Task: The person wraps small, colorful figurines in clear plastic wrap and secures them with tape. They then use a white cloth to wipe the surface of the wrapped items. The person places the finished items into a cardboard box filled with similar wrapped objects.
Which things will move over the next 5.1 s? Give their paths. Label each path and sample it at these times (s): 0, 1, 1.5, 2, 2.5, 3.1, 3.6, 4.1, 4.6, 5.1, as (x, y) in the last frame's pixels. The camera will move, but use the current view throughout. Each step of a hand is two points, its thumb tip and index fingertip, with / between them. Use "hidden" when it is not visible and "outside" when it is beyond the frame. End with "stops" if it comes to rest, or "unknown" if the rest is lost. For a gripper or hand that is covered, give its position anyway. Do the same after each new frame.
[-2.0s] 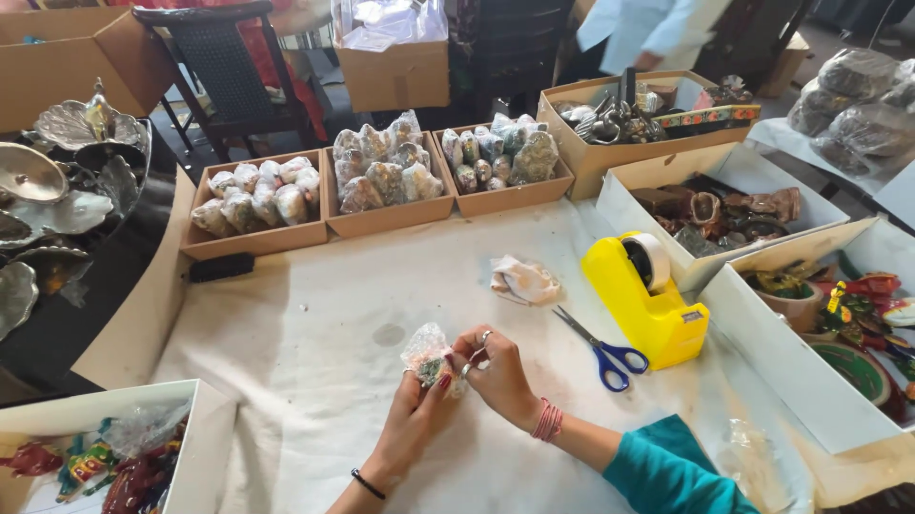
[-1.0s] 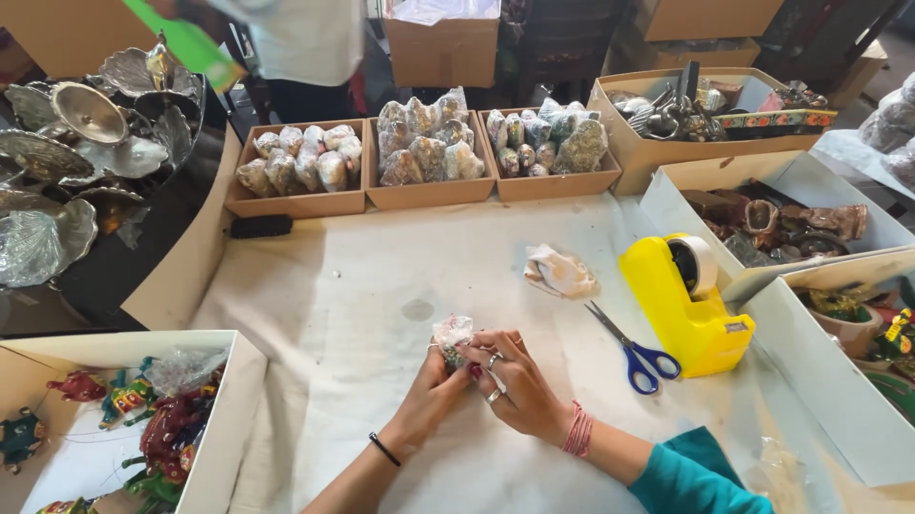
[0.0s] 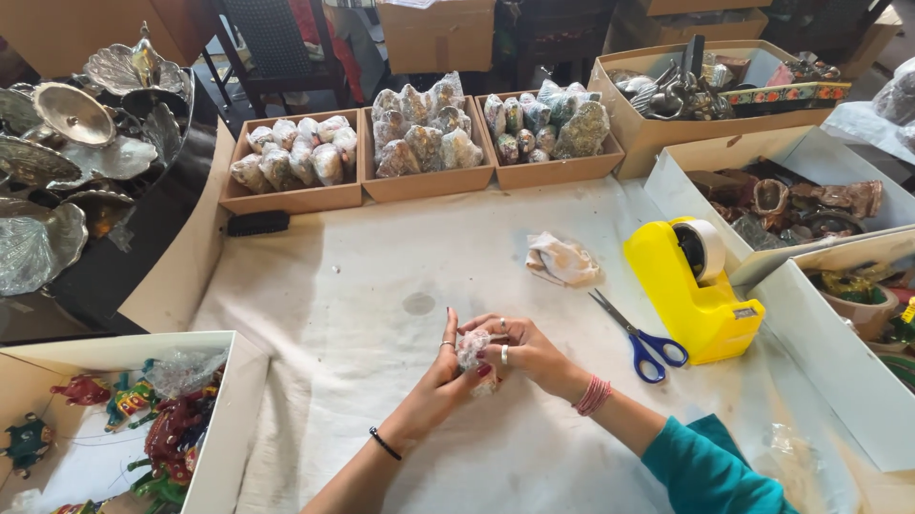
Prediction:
small colorful figurine in clear plastic wrap: (475, 357) (476, 360) (475, 357) (478, 362) (472, 357) (460, 338) (472, 340) (472, 334) (473, 337) (477, 341)
left hand: (482, 366)/(445, 316) (480, 360)/(466, 315) (483, 363)/(471, 316) (485, 369)/(449, 313) (471, 351)/(458, 312) (461, 343)/(463, 319) (472, 353)/(475, 323) (472, 350)/(468, 324) (479, 358)/(482, 330) (475, 353)/(483, 333)
right hand: (485, 353)/(471, 349) (482, 338)/(476, 331) (487, 342)/(480, 330) (480, 344)/(477, 334) (486, 345)/(481, 334) (489, 349)/(490, 335) (505, 322)/(496, 323) (504, 326)/(498, 321) (498, 334)/(491, 328) (499, 327)/(499, 319)

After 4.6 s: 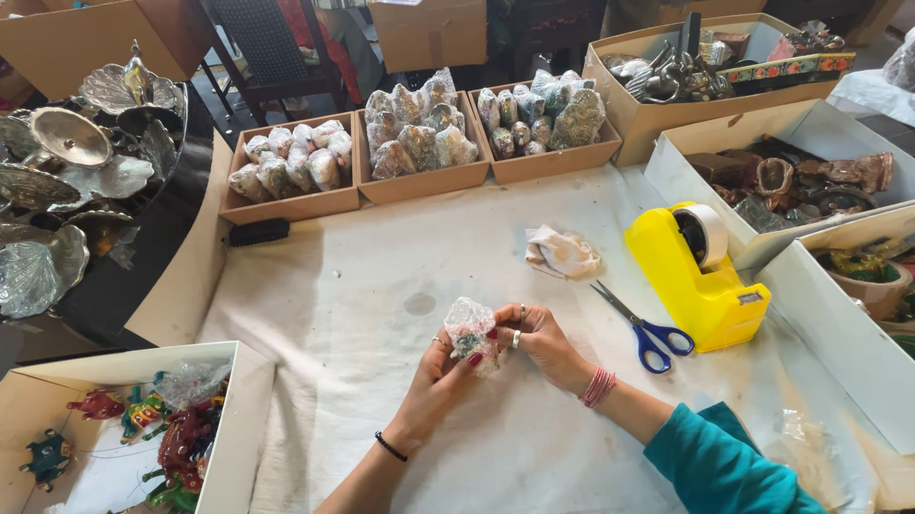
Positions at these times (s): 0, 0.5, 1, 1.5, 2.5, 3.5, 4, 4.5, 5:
left hand: (476, 357)/(479, 328) (472, 351)/(480, 331) (471, 360)/(469, 314) (464, 347)/(447, 309) (477, 355)/(481, 332) (475, 357)/(454, 308) (477, 356)/(480, 339) (468, 350)/(460, 313) (485, 367)/(484, 326)
right hand: (495, 331)/(488, 326) (496, 325)/(496, 317) (494, 341)/(480, 340) (501, 316)/(506, 314) (490, 328)/(485, 319) (490, 333)/(483, 335) (488, 331)/(486, 322) (495, 362)/(465, 344) (479, 349)/(486, 329)

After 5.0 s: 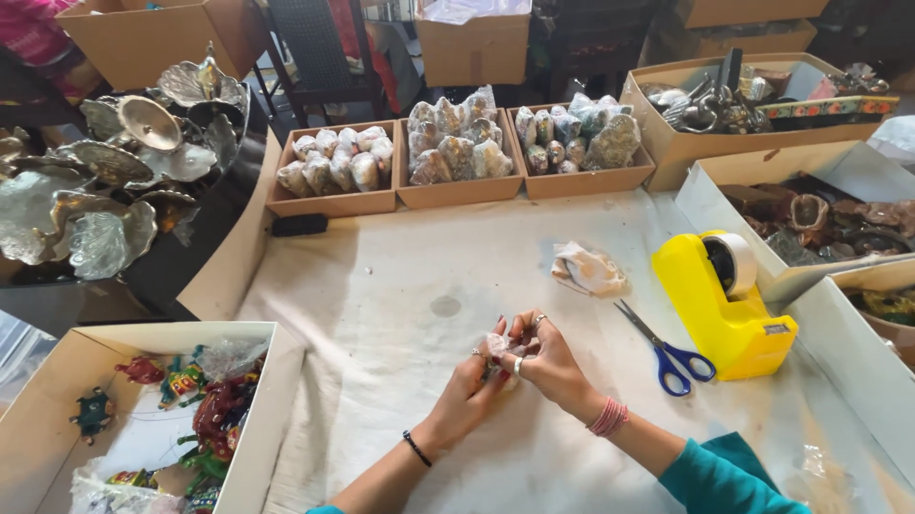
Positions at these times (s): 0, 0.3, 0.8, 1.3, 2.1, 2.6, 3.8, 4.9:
left hand: (508, 372)/(510, 332) (503, 364)/(464, 309) (500, 355)/(507, 339) (499, 351)/(504, 335) (477, 340)/(492, 331) (485, 352)/(491, 327) (489, 356)/(500, 338) (481, 351)/(491, 340)
right hand: (503, 354)/(511, 336) (503, 351)/(494, 344) (517, 349)/(501, 340) (516, 346)/(506, 337) (505, 371)/(496, 354) (504, 362)/(521, 340) (510, 357)/(506, 339) (774, 303)/(765, 306)

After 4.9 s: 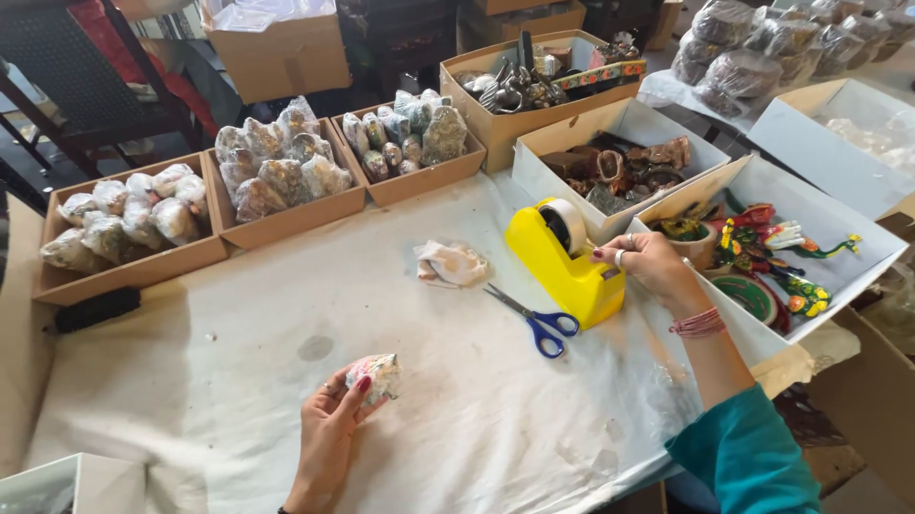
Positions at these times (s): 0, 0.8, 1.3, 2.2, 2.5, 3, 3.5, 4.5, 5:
piece of clear tape: hidden (608, 273) (618, 280) (622, 295) (625, 302) (484, 304) (400, 383) hidden hidden
left hand: (359, 381)/(369, 365) (365, 380)/(372, 363) (363, 381)/(370, 363) (355, 382)/(363, 364) (359, 382)/(367, 364) (364, 379)/(369, 360) (372, 382)/(371, 360) (391, 392)/(381, 358) (396, 396)/(389, 365)
right hand: (602, 251)/(597, 256) (632, 269)/(625, 265) (634, 279)/(636, 273) (630, 298)/(623, 288) (647, 308)/(640, 291) (504, 329)/(493, 312) (415, 375)/(411, 376) (404, 391)/(404, 372) (403, 384)/(405, 368)

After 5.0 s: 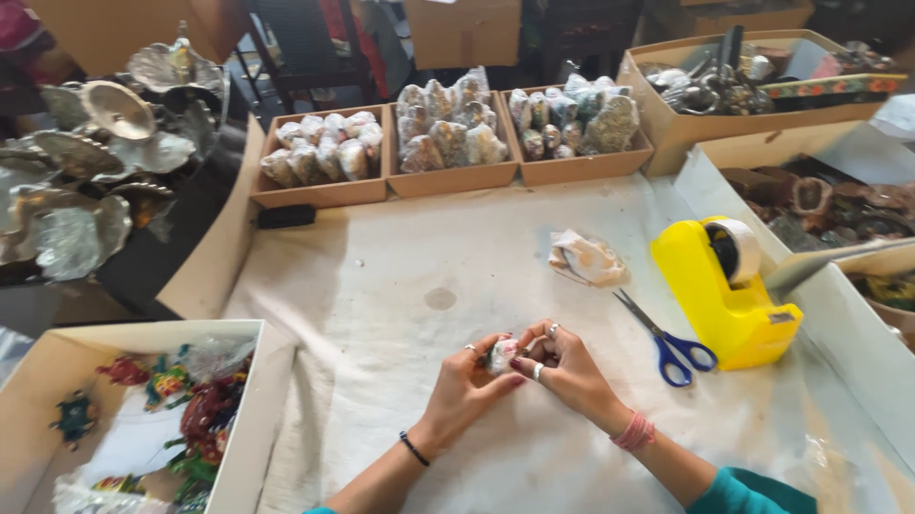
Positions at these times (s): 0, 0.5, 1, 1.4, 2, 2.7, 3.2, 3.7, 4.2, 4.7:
left hand: (513, 368)/(510, 338) (503, 354)/(508, 344) (499, 354)/(509, 343) (505, 360)/(513, 346) (500, 356)/(486, 323) (509, 366)/(507, 329) (515, 376)/(516, 334) (517, 377)/(520, 342) (524, 379)/(524, 346) (520, 376)/(517, 352)
right hand: (517, 361)/(522, 346) (510, 370)/(517, 348) (509, 382)/(511, 338) (518, 362)/(518, 343) (511, 372)/(509, 340) (518, 370)/(517, 332) (520, 372)/(517, 352) (533, 360)/(532, 334) (529, 359)/(531, 354) (524, 369)/(526, 362)

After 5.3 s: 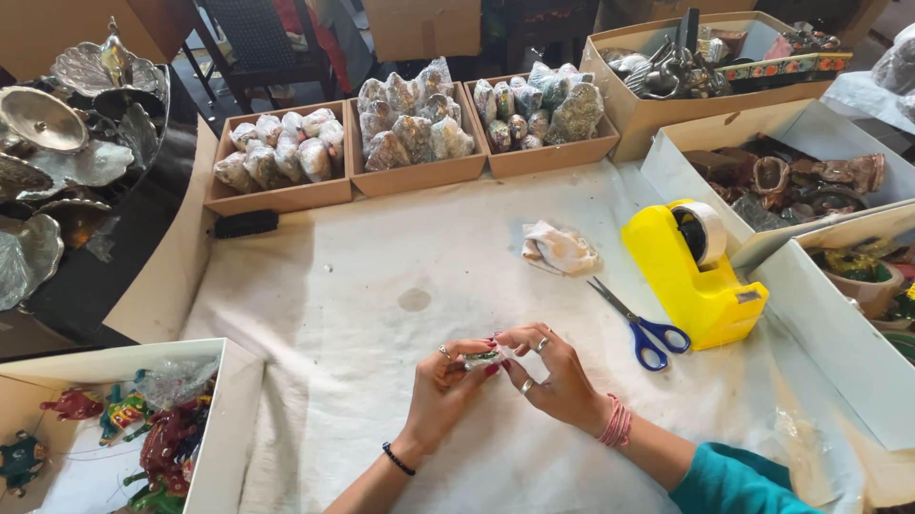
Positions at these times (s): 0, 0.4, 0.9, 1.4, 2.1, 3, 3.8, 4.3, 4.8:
small colorful figurine in clear plastic wrap: (482, 358) (482, 358) (481, 360) (476, 361) (484, 370) (496, 344) (488, 348) (473, 343) (480, 347)
left hand: (489, 370)/(490, 350) (494, 373)/(492, 354) (495, 372)/(490, 352) (483, 363)/(483, 357) (460, 349)/(465, 352) (484, 366)/(459, 317) (474, 359)/(468, 327) (471, 360)/(472, 339) (475, 364)/(477, 341)
right hand: (508, 365)/(501, 338) (507, 356)/(505, 347) (505, 360)/(503, 351) (497, 370)/(489, 354) (481, 396)/(482, 350) (500, 364)/(495, 318) (500, 366)/(492, 320) (520, 340)/(505, 306) (517, 345)/(493, 330)

